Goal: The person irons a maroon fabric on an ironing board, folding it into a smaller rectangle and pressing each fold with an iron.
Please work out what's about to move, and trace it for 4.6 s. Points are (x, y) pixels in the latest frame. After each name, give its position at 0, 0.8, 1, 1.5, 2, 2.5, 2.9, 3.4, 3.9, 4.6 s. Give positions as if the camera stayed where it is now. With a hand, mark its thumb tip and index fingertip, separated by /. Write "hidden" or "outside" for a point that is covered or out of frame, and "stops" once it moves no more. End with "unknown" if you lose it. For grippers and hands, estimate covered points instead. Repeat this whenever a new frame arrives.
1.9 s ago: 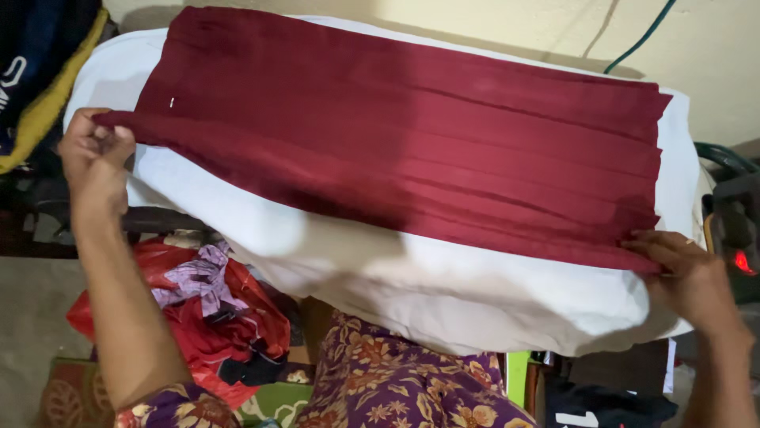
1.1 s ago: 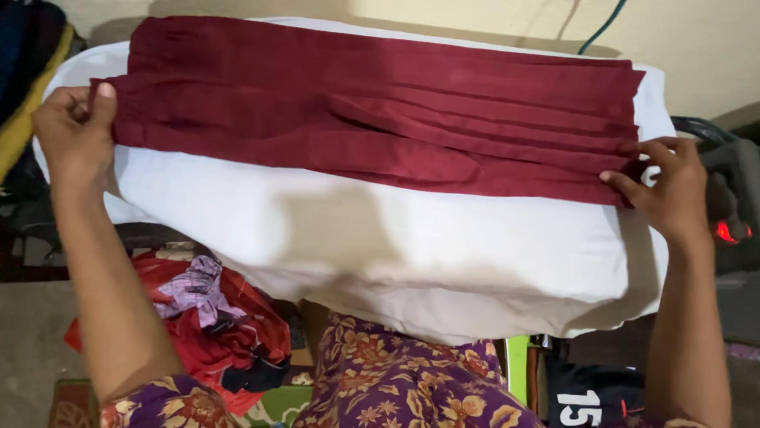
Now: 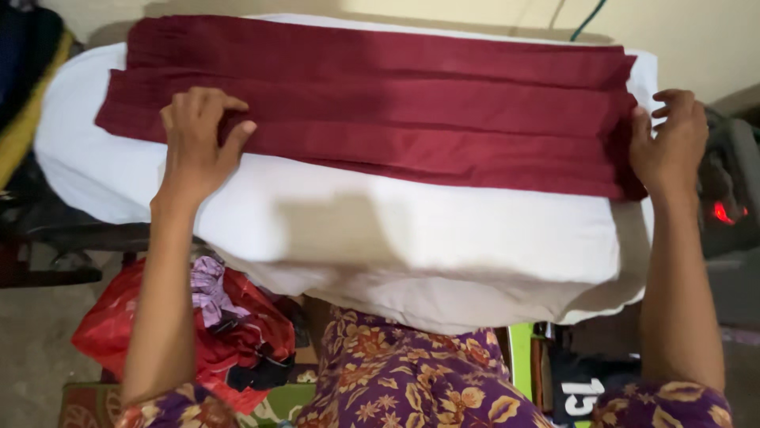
left hand: (251, 127)/(241, 109) (322, 125)/(316, 127) (323, 126)/(317, 126) (313, 126)/(304, 131) (300, 124)/(274, 96) (173, 109)/(163, 112) (185, 102)/(173, 102) (474, 159)/(458, 147) (479, 147)/(462, 149) (476, 148)/(463, 146)
right hand: (642, 114)/(659, 108) (610, 156)/(635, 127) (605, 164)/(624, 132) (657, 154)/(658, 144) (642, 144)/(667, 129) (589, 131)/(604, 138) (595, 134)/(627, 137) (607, 144)/(637, 129) (628, 175)/(639, 158) (662, 152)/(646, 148)

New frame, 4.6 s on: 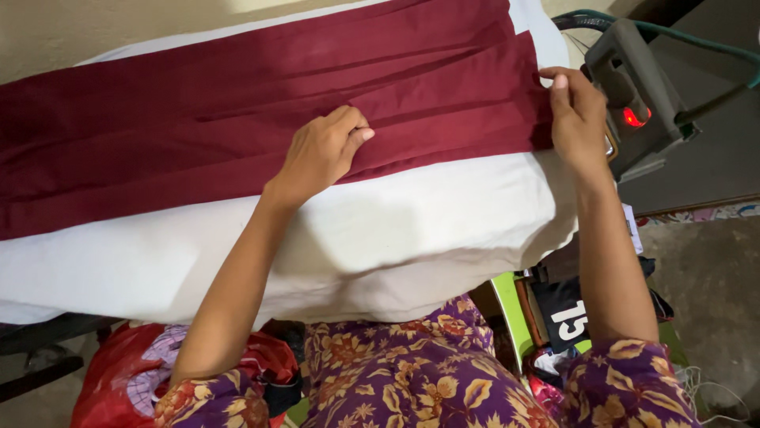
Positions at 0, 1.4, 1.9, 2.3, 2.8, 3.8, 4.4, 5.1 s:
maroon pleated skirt: (243, 117) (249, 116) (263, 120) (275, 123) (278, 124) stops
left hand: (370, 131)/(358, 133) (425, 114)/(414, 101) (477, 114)/(481, 106) (485, 95)/(504, 84) (483, 105)/(517, 92) (496, 100)/(510, 88) (513, 101)/(511, 64) (508, 143)/(502, 96)
right hand: (557, 76)/(543, 76) (509, 67)/(533, 47) (530, 122)/(531, 100) (543, 122)/(552, 102) (546, 135)/(543, 115) (506, 106)/(510, 85) (521, 118)/(529, 77) (523, 120)/(537, 76)

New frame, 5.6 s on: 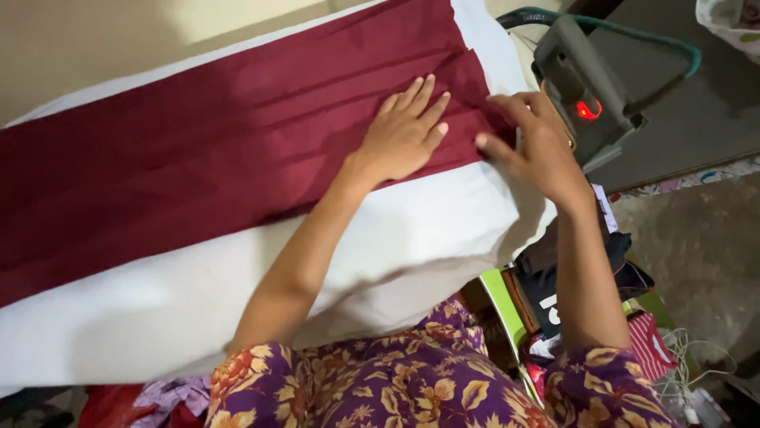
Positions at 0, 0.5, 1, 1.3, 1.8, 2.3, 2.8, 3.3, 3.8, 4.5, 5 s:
maroon pleated skirt: (226, 145) (206, 155) (206, 151) (214, 147) (229, 143) (228, 142) (229, 145) (234, 146) (216, 143) stops
grey clothes iron: (582, 93) (582, 93) (582, 93) (582, 93) (582, 93) (582, 93) (582, 93) (582, 93) (582, 93) (576, 105) (518, 103)
left hand: (442, 125)/(442, 91) (439, 126)/(437, 101) (441, 145)/(439, 101) (448, 155)/(439, 101) (452, 155)/(451, 101) (454, 154)/(448, 111) (461, 155)/(458, 114) (461, 153)/(462, 107) (456, 153)/(446, 94) (454, 142)/(433, 89) (462, 149)/(422, 85)
right hand: (480, 142)/(493, 103) (483, 152)/(476, 127) (493, 139)/(486, 127) (484, 143)/(481, 127) (489, 154)/(486, 132) (437, 88)/(434, 66) (463, 61)/(467, 59) (469, 61)/(481, 42) (451, 111)/(471, 65) (554, 57)/(588, 49) (503, 52)/(553, 37)

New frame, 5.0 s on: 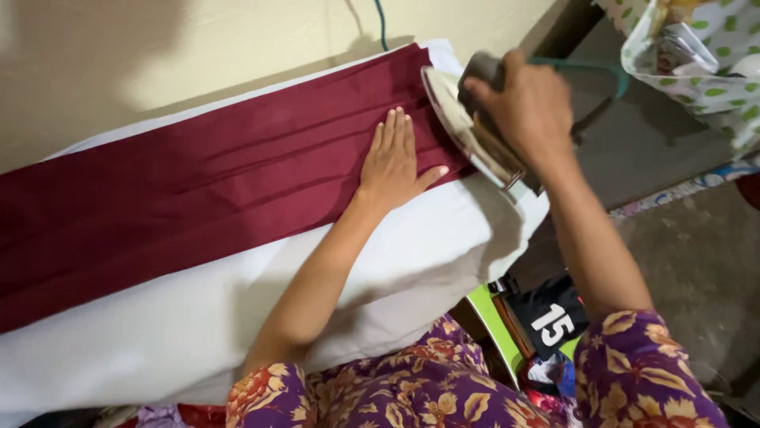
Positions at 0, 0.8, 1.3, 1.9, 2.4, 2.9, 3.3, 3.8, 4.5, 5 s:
grey clothes iron: (489, 124) (405, 184) (427, 170) (377, 187) (415, 157) (422, 143) (441, 141) (429, 176) (330, 225) (226, 269)
left hand: (445, 168)/(405, 116) (131, 277)/(92, 237) outside outside (135, 241)/(115, 224) (332, 177)/(319, 175) (323, 178)/(317, 181) (306, 202)/(292, 194) (15, 316)/outside outside
right hand: (472, 84)/(511, 71) (407, 180)/(424, 141) (433, 158)/(454, 123) (378, 179)/(391, 130) (403, 147)/(443, 122) (393, 111)/(442, 100) (443, 116)/(484, 97) (428, 176)/(456, 141) (333, 222)/(354, 182) (228, 264)/(257, 219)

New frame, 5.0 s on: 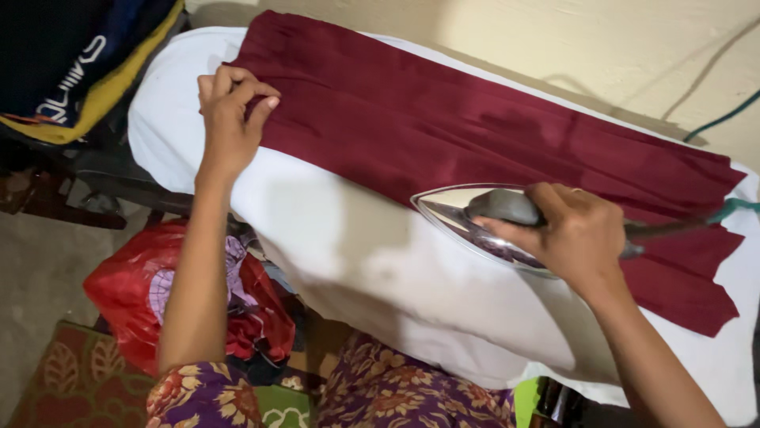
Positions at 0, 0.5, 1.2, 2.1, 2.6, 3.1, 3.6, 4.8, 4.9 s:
grey clothes iron: (496, 226) (409, 192) (459, 190) (729, 313) (656, 280) (690, 257) (728, 272) outside outside
left hand: (281, 104)/(276, 98) (275, 102)/(279, 97) (372, 145)/(350, 101) (401, 162)/(386, 115) (445, 185)/(433, 133) (428, 179)/(419, 134) (412, 172)/(397, 118) (299, 111)/(278, 75) (298, 112)/(278, 74)
right hand: (480, 219)/(534, 207) (403, 189)/(454, 178) (413, 137)/(464, 138) (535, 179)/(596, 177) (545, 208)/(604, 219) (565, 202)/(620, 214) (674, 225)/(735, 252) (730, 250)/outside (742, 254)/outside

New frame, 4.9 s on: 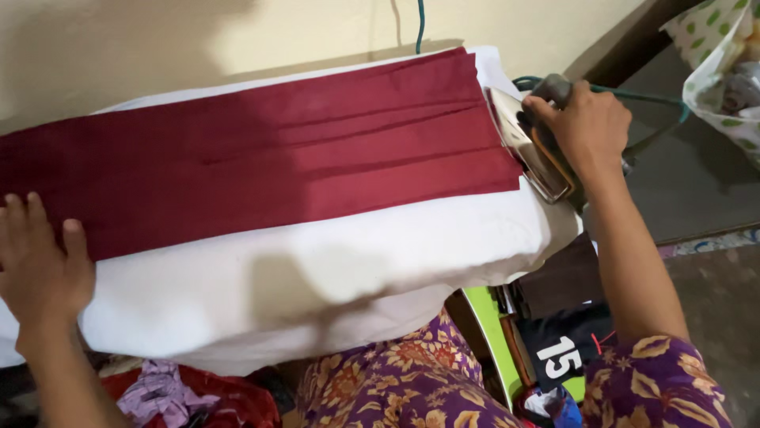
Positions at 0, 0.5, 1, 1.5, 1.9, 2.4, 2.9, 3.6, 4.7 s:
maroon pleated skirt: (237, 160) (237, 160) (237, 160) (237, 160) (263, 188) (223, 220) (232, 218) (248, 213) (252, 207)
grey clothes iron: (543, 139) (582, 151) (588, 151) (550, 173) stops
left hand: (72, 221)/(28, 197) (75, 201)/(26, 176) (49, 179)/(33, 147) (56, 171)/(33, 134) (50, 180)/(22, 143) outside (84, 234)/(62, 206) (2, 196)/outside (189, 185)/(181, 173)
right hand: (527, 104)/(574, 104) (562, 109)/(602, 117) (565, 119)/(607, 132) (435, 106)/(416, 67) (442, 102)/(430, 85) (493, 145)/(482, 130) (472, 142)/(477, 117) (485, 124)/(494, 106) (494, 127)/(493, 107)

